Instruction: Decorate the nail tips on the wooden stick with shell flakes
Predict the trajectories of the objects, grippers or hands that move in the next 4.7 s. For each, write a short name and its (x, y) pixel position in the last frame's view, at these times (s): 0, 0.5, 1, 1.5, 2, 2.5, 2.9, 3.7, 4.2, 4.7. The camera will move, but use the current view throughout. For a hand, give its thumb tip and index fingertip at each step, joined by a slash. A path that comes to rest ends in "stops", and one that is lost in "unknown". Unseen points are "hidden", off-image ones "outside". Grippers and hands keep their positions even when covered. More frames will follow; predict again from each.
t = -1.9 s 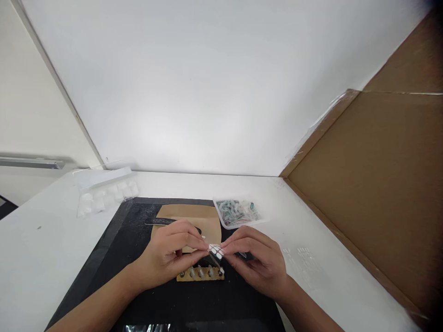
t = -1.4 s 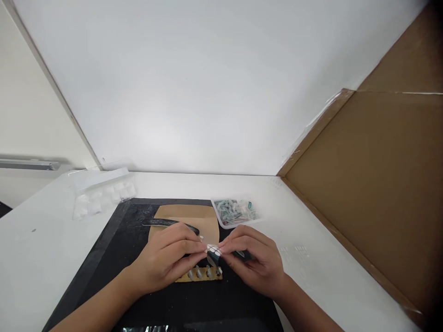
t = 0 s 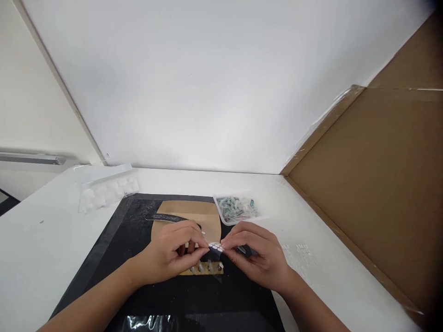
clear sheet of white adhesive tabs: (216, 250) (233, 240) (249, 249) hidden hidden hidden (249, 249) stops
left hand: (204, 249)/(208, 249) (201, 244)/(205, 244) (202, 242)/(204, 242) (214, 264)/(209, 262) (215, 264)/(208, 258) (192, 256)/(190, 251) (178, 275)/(178, 261) (179, 268)/(183, 270) stops
right hand: (226, 247)/(223, 246) (241, 238)/(239, 241) (261, 251)/(254, 246) (217, 265)/(211, 256) (217, 265)/(214, 264) (211, 256)/(209, 256) (189, 260)/(185, 263) (186, 260)/(184, 262) stops

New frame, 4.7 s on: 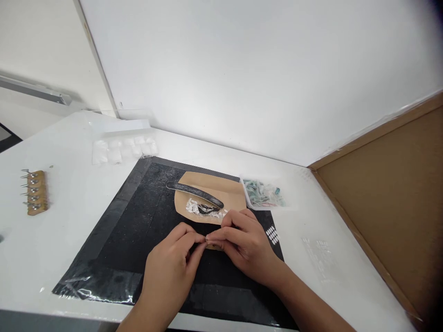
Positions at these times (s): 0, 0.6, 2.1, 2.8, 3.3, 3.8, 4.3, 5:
wooden stick with five nail tip stands: (37, 192) (37, 192) (37, 192) (24, 197) (222, 265) (244, 265) (243, 263) (239, 247)
left hand: (203, 241)/(205, 243) (200, 241)/(205, 244) (11, 215)/(13, 205) (35, 210)/(7, 211) (195, 288)/(190, 256) (210, 272)/(219, 258) (224, 264)/(226, 252) (229, 256)/(224, 243)
right hand: (214, 234)/(209, 238) (210, 242)/(210, 242) (260, 228)/(277, 190) (257, 226)/(270, 192) (255, 268)/(253, 213) (262, 268)/(254, 251) (255, 268)/(255, 255) (253, 250)/(252, 243)

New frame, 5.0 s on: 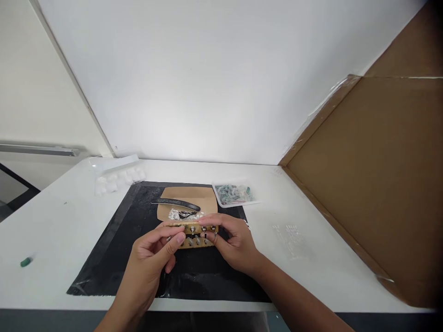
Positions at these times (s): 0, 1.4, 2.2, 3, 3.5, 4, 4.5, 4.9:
wooden stick with five nail tip stands: (192, 230) (194, 234) (197, 235) (196, 237) (184, 251) (185, 252) (129, 237) (131, 231)
left hand: (183, 234)/(184, 230) (181, 236)/(180, 225) (188, 239)/(196, 234) (190, 245)/(196, 224) (184, 255)/(186, 245) (186, 257)/(185, 249) (136, 238)/(127, 231) (137, 234)/(130, 228)
right hand: (205, 232)/(199, 224) (203, 234)/(199, 226) (201, 237)/(197, 228) (200, 239)/(197, 229) (193, 255)/(190, 233) (196, 265)/(201, 240) (211, 226)/(209, 228) (256, 210)/(221, 213)

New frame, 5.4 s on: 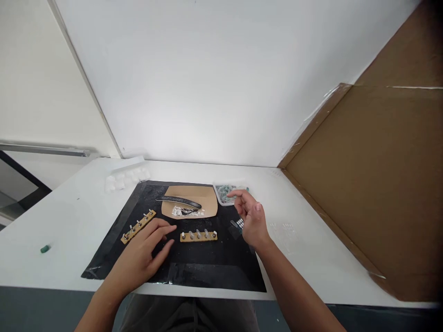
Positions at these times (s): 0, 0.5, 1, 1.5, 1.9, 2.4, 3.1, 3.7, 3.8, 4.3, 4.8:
small metal nail tip stand: (183, 236) (184, 235) (178, 229) (204, 196) (199, 200) (203, 200) (208, 204) (212, 198) (213, 198) (205, 203) (206, 205)
left hand: (169, 243)/(176, 228) (183, 236)/(184, 235) (179, 232)/(180, 231) (204, 195)/(207, 193) (199, 200)/(200, 200) (201, 202)/(200, 204) (205, 206)/(204, 205) (197, 200)/(203, 192) (196, 200)/(204, 194) (202, 205)/(209, 201) (202, 207)/(207, 206)
right hand: (257, 201)/(227, 198) (238, 205)/(224, 202) (224, 206)/(219, 203) (229, 200)/(228, 181) (211, 203)/(208, 181) (202, 205)/(198, 200) (209, 205)/(205, 206) (211, 200)/(210, 203) (211, 199)/(211, 203) (206, 208)/(202, 210) (206, 206)/(205, 213)

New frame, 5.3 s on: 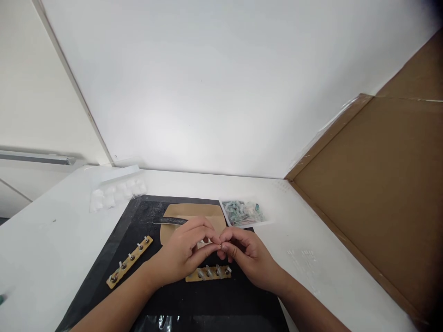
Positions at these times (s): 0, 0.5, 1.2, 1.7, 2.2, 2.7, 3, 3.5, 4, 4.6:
left hand: (217, 245)/(221, 244) (214, 242)/(219, 240) (214, 240)/(223, 238) (212, 238)/(220, 235) (211, 239)/(218, 235) (214, 241)/(219, 240) (214, 245)/(221, 244) (213, 247)/(216, 250) (211, 251)/(216, 253) (222, 248)/(221, 251)
right hand: (220, 241)/(219, 252) (219, 242)/(217, 249) (222, 239)/(216, 238) (222, 239)/(216, 236) (223, 240)/(218, 237) (224, 241)/(223, 245) (224, 244)/(226, 251) (221, 249)/(226, 258) (222, 251)/(224, 257) (224, 247)/(224, 250)

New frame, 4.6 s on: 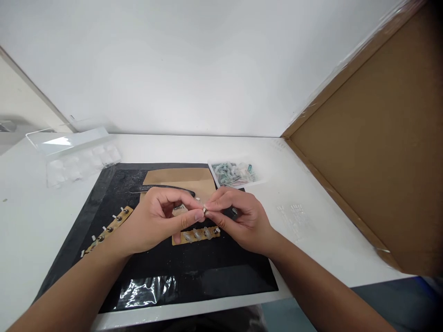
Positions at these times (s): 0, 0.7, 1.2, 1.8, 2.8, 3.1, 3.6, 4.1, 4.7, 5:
left hand: (205, 213)/(205, 217) (203, 225)/(204, 227) (206, 220)/(206, 219) (200, 220)/(209, 214) (202, 208)/(206, 208) (198, 207)/(205, 205) (200, 211)/(207, 206) (202, 213)/(207, 208) (200, 215)/(207, 212) (200, 217)/(205, 214)
right hand: (208, 212)/(208, 215) (217, 218)/(206, 224) (214, 213)/(210, 212) (213, 221)/(206, 221) (211, 211)/(209, 216) (209, 208)/(205, 212) (210, 214)/(205, 212) (208, 214)/(209, 214) (211, 217)/(211, 216) (208, 219)/(207, 220)

